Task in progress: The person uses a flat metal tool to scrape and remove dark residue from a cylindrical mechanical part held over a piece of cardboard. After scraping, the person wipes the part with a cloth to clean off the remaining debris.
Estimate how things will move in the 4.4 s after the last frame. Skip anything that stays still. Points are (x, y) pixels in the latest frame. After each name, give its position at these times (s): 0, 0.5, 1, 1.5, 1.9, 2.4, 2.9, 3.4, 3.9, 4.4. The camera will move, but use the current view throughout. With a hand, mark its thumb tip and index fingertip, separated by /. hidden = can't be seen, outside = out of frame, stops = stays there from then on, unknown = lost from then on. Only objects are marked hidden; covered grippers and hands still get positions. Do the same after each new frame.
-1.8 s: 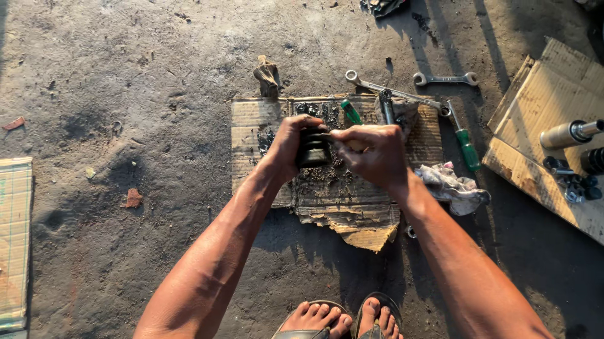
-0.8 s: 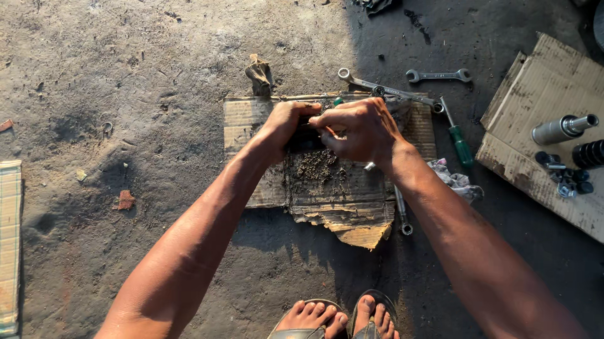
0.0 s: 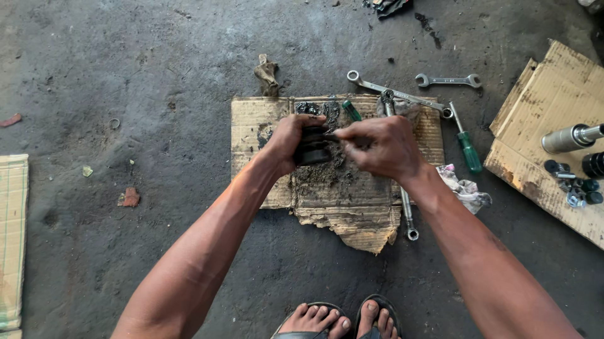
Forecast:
black ribbed cylindrical part: (312, 146) (312, 146) (310, 150) (306, 158) (313, 155) (313, 163) (314, 165) (312, 164) (315, 154) (315, 169)
flat metal scraper blade: (334, 135) (332, 135) (333, 138) (333, 142) (333, 145) (333, 150) (333, 155) (331, 151) (329, 147) hidden
left hand: (322, 115)/(324, 126) (315, 114)/(324, 122) (315, 128)/(325, 130) (318, 131)/(323, 135) (316, 124)/(327, 131) (329, 140)/(331, 146) (321, 132)/(332, 140) (331, 136)/(335, 141) (318, 119)/(325, 132) (329, 143)/(324, 153)
right hand: (346, 140)/(340, 136) (337, 138)/(333, 131) (335, 143)/(329, 138) (325, 154)/(318, 147) (338, 152)/(334, 143) (337, 167)/(328, 160) (339, 161)/(336, 154) (330, 165)/(321, 156) (334, 155)/(328, 145) (333, 164)/(330, 165)

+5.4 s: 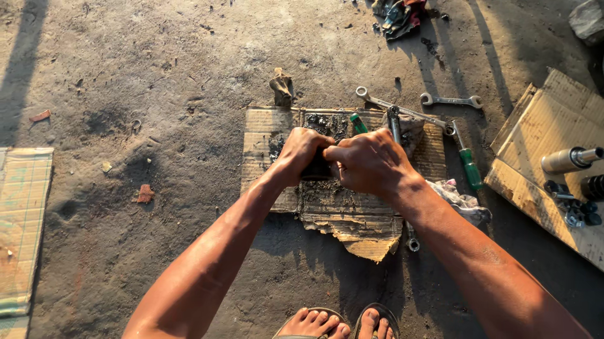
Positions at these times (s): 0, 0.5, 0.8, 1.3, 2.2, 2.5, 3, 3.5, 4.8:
black ribbed cylindrical part: (317, 167) (318, 161) (317, 162) (322, 152) (319, 160) (317, 153) (320, 162) (319, 158) (310, 139)
left hand: (329, 144)/(330, 152) (321, 132)/(329, 143) (332, 142)/(333, 150) (319, 123)/(332, 133) (330, 129)/(328, 134) (324, 121)/(329, 134) (336, 128)/(337, 137) (330, 129)/(328, 137) (307, 110)/(305, 121)
right hand: (335, 162)/(326, 159) (338, 157)/(335, 151) (338, 163)/(332, 153) (341, 148)/(339, 138) (333, 153)/(329, 143) (342, 148)/(340, 139) (333, 153)/(328, 146) (338, 161)/(333, 154) (335, 144)/(336, 141)

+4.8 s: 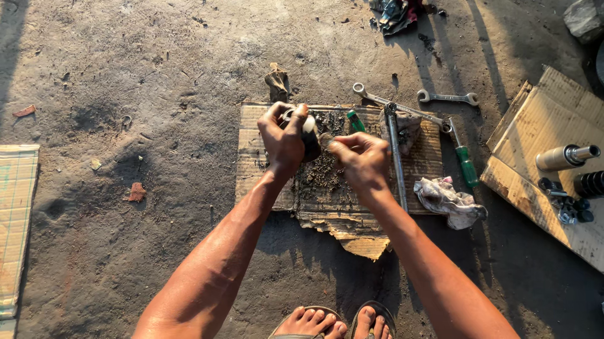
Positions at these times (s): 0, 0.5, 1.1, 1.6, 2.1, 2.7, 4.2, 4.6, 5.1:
black ribbed cylindrical part: (306, 137) (300, 136) (301, 136) (309, 137) (307, 146) (309, 160) (315, 157) (314, 158) (312, 149)
flat metal scraper blade: (327, 142) (325, 138) (337, 139) (347, 139) (330, 141) hidden (322, 146) (325, 148) (340, 148)
left hand: (303, 107)/(301, 119) (292, 105)/(292, 113) (292, 109)/(293, 115) (303, 117)/(308, 121) (303, 119)/(315, 125) (317, 134)/(325, 140) (323, 128)/(328, 136) (321, 130)/(326, 139) (323, 124)/(329, 123)
right hand: (331, 143)/(332, 140) (332, 142)/(333, 138) (351, 132)/(349, 132) (352, 144)/(353, 138) (337, 147)/(336, 136) (327, 153)/(321, 146) (328, 152)/(324, 143) (330, 152)/(327, 148) (346, 157)/(331, 146)

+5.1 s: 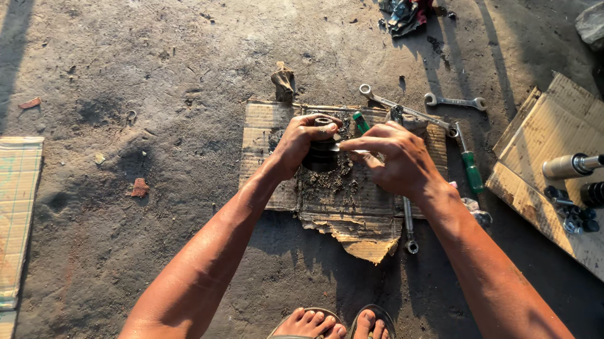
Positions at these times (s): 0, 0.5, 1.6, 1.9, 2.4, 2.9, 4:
black ribbed cylindrical part: (321, 150) (322, 155) (325, 160) (319, 158) (315, 160) (314, 162) (315, 155)
flat metal scraper blade: (351, 150) (349, 162) (345, 169) (344, 169) (344, 166) (341, 166) (349, 161)
left hand: (334, 125)/(339, 124) (338, 126)/(336, 139) (341, 128)/(342, 139) (333, 132)/(334, 141) (328, 134)/(329, 143) (323, 131)/(324, 144) (330, 129)/(322, 138)
right hand: (356, 159)/(342, 147) (339, 168)/(336, 158) (335, 173)/(331, 166) (336, 172)/(329, 167) (347, 171)/(336, 166) (334, 171)/(330, 163) (343, 168)/(341, 164)

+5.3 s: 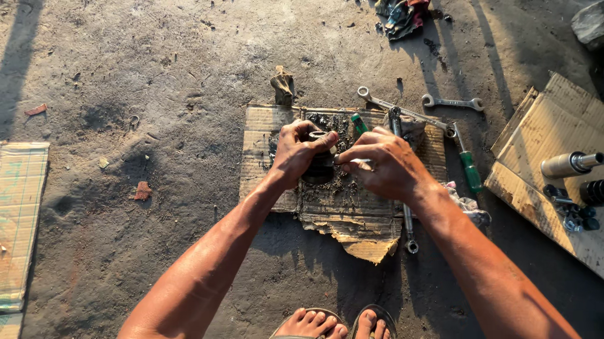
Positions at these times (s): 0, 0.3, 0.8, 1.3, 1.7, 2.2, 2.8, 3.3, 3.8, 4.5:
black ribbed cylindrical part: (320, 159) (316, 163) (317, 165) (315, 161) (316, 157) (315, 159) (312, 149) (310, 157) (318, 158) (313, 153)
left hand: (335, 136)/(323, 144) (333, 138)/(320, 147) (335, 143)/(322, 150) (331, 136)/(319, 146) (334, 134)/(320, 140) (330, 133)/(322, 137) (316, 115)/(319, 126) (327, 136)/(322, 140) (336, 136)/(327, 143) (331, 129)/(319, 137)
right hand: (347, 167)/(340, 161) (340, 172)/(334, 165) (349, 170)/(340, 164) (349, 167)/(339, 163) (352, 168)/(341, 163) (347, 165)/(337, 159) (359, 159)/(349, 152) (348, 161)/(336, 151) (328, 174)/(322, 168) (349, 164)/(344, 161)

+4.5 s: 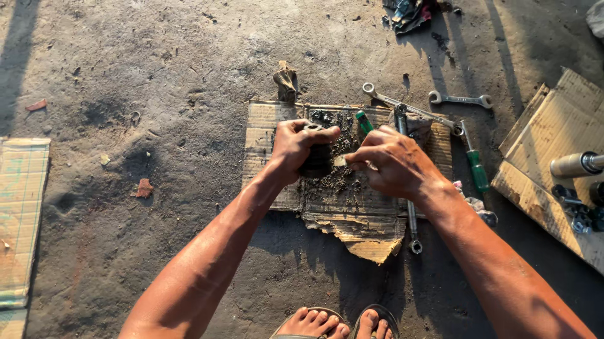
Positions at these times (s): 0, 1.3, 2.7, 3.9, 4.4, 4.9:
black ribbed cylindrical part: (316, 153) (317, 161) (318, 156) (306, 176) hidden hidden
flat metal scraper blade: (346, 161) (342, 165) (341, 167) (349, 220) stops
stained white rag: (474, 207) (474, 207) hidden (452, 164) (332, 119) (352, 110)
left hand: (335, 129)/(323, 136) (342, 143)/(327, 142) (327, 134)/(321, 136) (288, 114)/(311, 106) (276, 83)/(345, 94) (273, 99)/(346, 93)
right hand: (354, 164)/(348, 161) (357, 170)/(342, 164) (327, 170)/(324, 163) (455, 162)/(449, 160) (326, 123)/(334, 106) (316, 129)/(329, 113)

